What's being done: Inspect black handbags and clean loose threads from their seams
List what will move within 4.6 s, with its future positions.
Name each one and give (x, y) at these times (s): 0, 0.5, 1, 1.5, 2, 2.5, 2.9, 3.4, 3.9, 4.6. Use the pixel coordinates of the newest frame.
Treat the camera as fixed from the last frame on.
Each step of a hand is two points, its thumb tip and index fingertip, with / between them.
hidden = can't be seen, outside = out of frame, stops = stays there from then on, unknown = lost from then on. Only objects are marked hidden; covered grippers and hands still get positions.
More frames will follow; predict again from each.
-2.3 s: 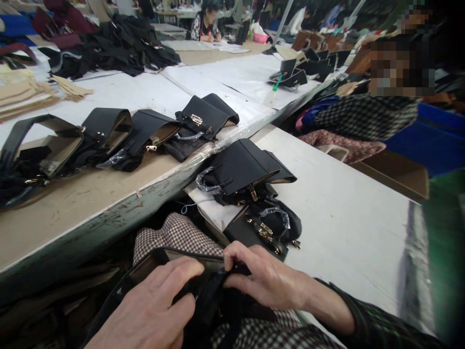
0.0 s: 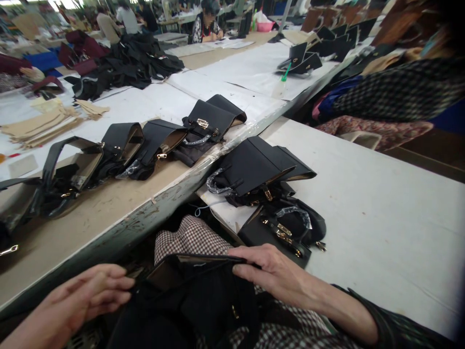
black handbag with gold hardware: (190, 305) (188, 307) (206, 302) (208, 297) (208, 297) (207, 295) (208, 293) (207, 295) (209, 293) (213, 297)
right hand: (237, 268)/(227, 269) (236, 272)/(226, 275) (238, 272)/(230, 277) (238, 268)/(229, 272) (235, 269)/(229, 275) (236, 267)/(228, 273) (237, 261)/(228, 264) (236, 260)/(228, 264) (237, 259)/(226, 259) (225, 259)/(225, 267)

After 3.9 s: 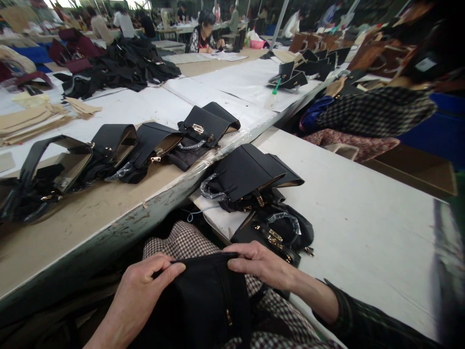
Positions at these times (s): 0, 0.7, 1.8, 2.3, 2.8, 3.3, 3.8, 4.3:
black handbag with gold hardware: (201, 302) (206, 307) (199, 317) (192, 314) (193, 319) (194, 327) stops
left hand: (182, 265)/(174, 281) (186, 268)/(174, 287) (186, 265)/(176, 282) (172, 277)/(159, 294) (172, 271)/(157, 290) (175, 274)/(159, 294) (156, 301)/(154, 297) (156, 295)/(162, 282)
right hand: (231, 265)/(219, 266) (219, 266)/(218, 274) (192, 276)/(193, 270) (191, 270)/(182, 267) (189, 274)/(177, 276) (176, 277)/(172, 273) (180, 268)/(182, 267) (184, 264)/(180, 264)

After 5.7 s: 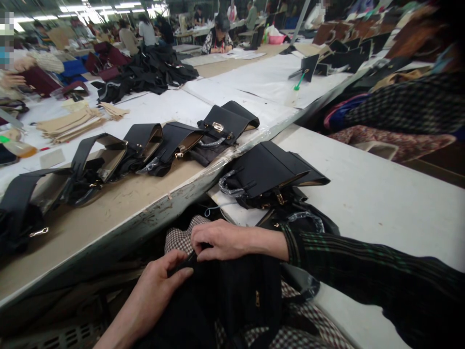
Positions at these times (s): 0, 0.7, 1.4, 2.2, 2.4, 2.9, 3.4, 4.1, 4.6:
left hand: (193, 270)/(197, 255) (191, 268)/(196, 248) (194, 269)/(199, 253) (193, 268)/(197, 252) (192, 269)/(198, 252) (196, 260)/(203, 255) (199, 261)/(201, 266) (201, 261)/(202, 259) (196, 258)/(191, 274)
right hand: (201, 259)/(202, 256) (201, 259)/(195, 253) (200, 260)/(198, 257) (197, 256)/(207, 251) (198, 256)/(205, 247) (198, 255)/(194, 250) (209, 251)/(203, 248) (203, 253)/(197, 250) (205, 254)/(199, 253)

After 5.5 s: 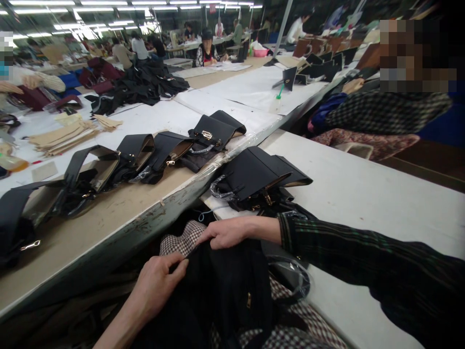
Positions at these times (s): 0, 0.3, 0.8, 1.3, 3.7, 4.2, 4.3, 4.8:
black handbag with gold hardware: (217, 296) (216, 297) (212, 294) (219, 294) (191, 283) (182, 319) (183, 323) (175, 327)
left hand: (189, 260)/(186, 277) (185, 261)/(189, 268) (180, 262)/(187, 253) (181, 262)/(186, 270) unknown
right hand: (211, 251)/(193, 257) (194, 259)/(188, 262) (195, 248)/(195, 253) (192, 254)/(192, 259) (221, 228)/(217, 228) (197, 298)/(216, 286) (193, 304)/(205, 285) (171, 306)/(164, 299)

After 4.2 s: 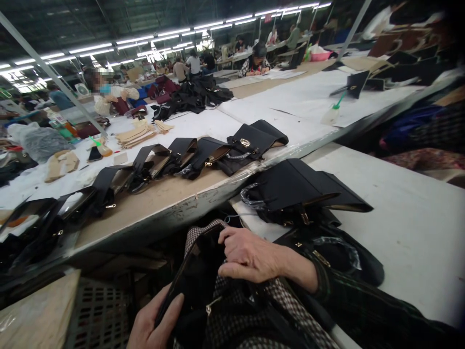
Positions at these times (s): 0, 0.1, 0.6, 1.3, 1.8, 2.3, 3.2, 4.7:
black handbag with gold hardware: (207, 286) (207, 289) (200, 292) (197, 288) (201, 290) (200, 292) stops
left hand: (188, 301)/(190, 292) (189, 302)/(190, 294) (187, 302)/(187, 290) (177, 294)/(177, 284) (177, 296)/(177, 286) (176, 297)/(177, 288) (176, 298)/(177, 286) (174, 296)/(178, 292)
right hand: (221, 274)/(238, 274) (217, 277)/(228, 269) (198, 275)/(193, 269) (190, 261)/(198, 253) (203, 271)/(200, 262) (193, 268)/(195, 264) (189, 261)/(197, 256) (186, 256)/(194, 251)

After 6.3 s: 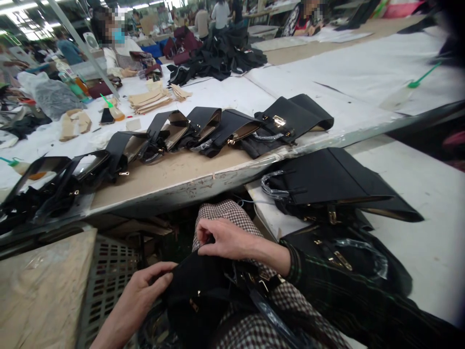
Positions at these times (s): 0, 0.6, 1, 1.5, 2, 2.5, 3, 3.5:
black handbag with gold hardware: (200, 291) (207, 267) (214, 264) (233, 265) (240, 261) (238, 259) (242, 258) (242, 259)
left hand: (173, 272)/(180, 268) (196, 246)/(195, 252) (205, 239)/(204, 246) (193, 250)/(213, 224) (221, 240)/(215, 243) (214, 244)/(207, 249) (216, 248)/(206, 253) (217, 235)/(207, 244)
right hand: (203, 251)/(202, 241) (217, 270)/(212, 226) (240, 259)/(232, 221) (290, 264)/(257, 228) (279, 257)/(262, 230) (271, 258)/(260, 235) (271, 256)/(264, 245) (262, 246)/(266, 249)

